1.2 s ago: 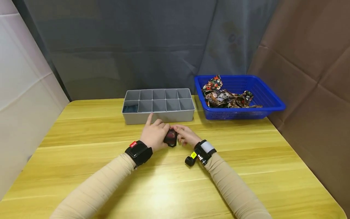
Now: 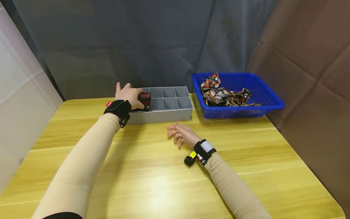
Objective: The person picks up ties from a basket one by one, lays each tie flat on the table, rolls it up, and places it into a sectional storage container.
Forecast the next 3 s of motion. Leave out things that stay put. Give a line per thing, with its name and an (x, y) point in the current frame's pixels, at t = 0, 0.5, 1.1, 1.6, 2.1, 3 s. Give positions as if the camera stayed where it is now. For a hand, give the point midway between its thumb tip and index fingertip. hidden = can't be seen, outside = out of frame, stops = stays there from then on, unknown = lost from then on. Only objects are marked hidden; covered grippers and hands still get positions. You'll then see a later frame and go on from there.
rolled dark red patterned tie: (144, 99) (144, 103) (146, 104) (145, 105) (141, 107) (141, 107)
left hand: (147, 100) (147, 103) (152, 103) (156, 109) (109, 107) (105, 121)
right hand: (174, 127) (175, 126) (173, 127) (174, 127) (174, 127) (229, 91)

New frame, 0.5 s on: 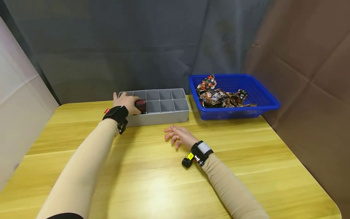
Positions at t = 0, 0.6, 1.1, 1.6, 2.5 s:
left hand: (143, 106) (149, 105) (153, 111) (105, 110) (102, 124)
right hand: (171, 128) (170, 128) (171, 128) (171, 129) (225, 92)

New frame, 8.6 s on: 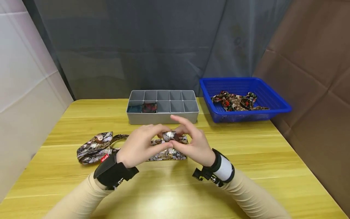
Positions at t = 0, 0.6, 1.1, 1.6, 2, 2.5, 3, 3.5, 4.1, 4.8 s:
brown and grey patterned tie: (159, 152) (153, 143) (171, 125) (181, 130) (174, 138) (175, 141) (170, 143) (174, 145) (180, 142) (178, 142)
left hand: (175, 139) (114, 98) (84, 90) (104, 125) (97, 137) (97, 149) (96, 142) (101, 147) (110, 145) (104, 149)
right hand: (174, 131) (171, 150) (219, 146) (241, 131) (247, 132) (256, 146) (252, 130) (252, 133) (256, 134) (187, 142)

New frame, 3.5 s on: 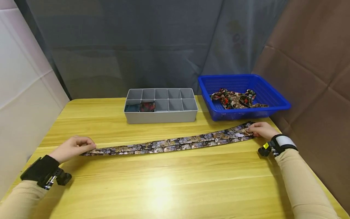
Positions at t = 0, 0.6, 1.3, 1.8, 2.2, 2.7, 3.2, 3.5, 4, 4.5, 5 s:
brown and grey patterned tie: (172, 144) (178, 141) (177, 141) (175, 142) (185, 141) (185, 141) (192, 141) (195, 140) (195, 140) (196, 140) (199, 140)
left hand: (98, 147) (107, 145) (102, 149) (101, 148) (101, 148) (101, 146) (118, 144) (124, 150) (121, 148) (118, 147) (127, 136)
right hand: (251, 131) (256, 131) (186, 140) (167, 145) (121, 154) (118, 155) (129, 140) (131, 146) (132, 148) (134, 149) (138, 151)

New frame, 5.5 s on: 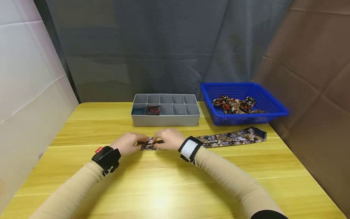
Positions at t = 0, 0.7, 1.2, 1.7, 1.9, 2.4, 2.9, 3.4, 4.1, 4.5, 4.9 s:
brown and grey patterned tie: (207, 141) (203, 141) (200, 142) (202, 141) (204, 141) (209, 139) (211, 138) (208, 139) (205, 139) (197, 139) (197, 139)
left hand: (148, 142) (146, 146) (141, 146) (143, 141) (150, 136) (164, 141) (165, 146) (166, 148) (159, 147) (146, 147) (150, 135)
right hand: (157, 145) (158, 149) (154, 151) (154, 151) (156, 151) (171, 152) (178, 149) (172, 148) (170, 150) (160, 151) (159, 150)

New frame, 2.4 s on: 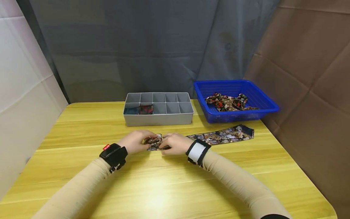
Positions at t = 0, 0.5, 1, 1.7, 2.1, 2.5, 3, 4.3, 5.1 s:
brown and grey patterned tie: (201, 138) (203, 137) (201, 138) (197, 138) (190, 138) (189, 138) (199, 136) (191, 137) (187, 139)
left hand: (157, 141) (158, 146) (159, 147) (152, 146) (140, 147) (143, 135) (159, 141) (148, 143) (153, 134)
right hand: (164, 151) (171, 148) (166, 148) (163, 149) (153, 151) (153, 149) (170, 147) (164, 148) (160, 150)

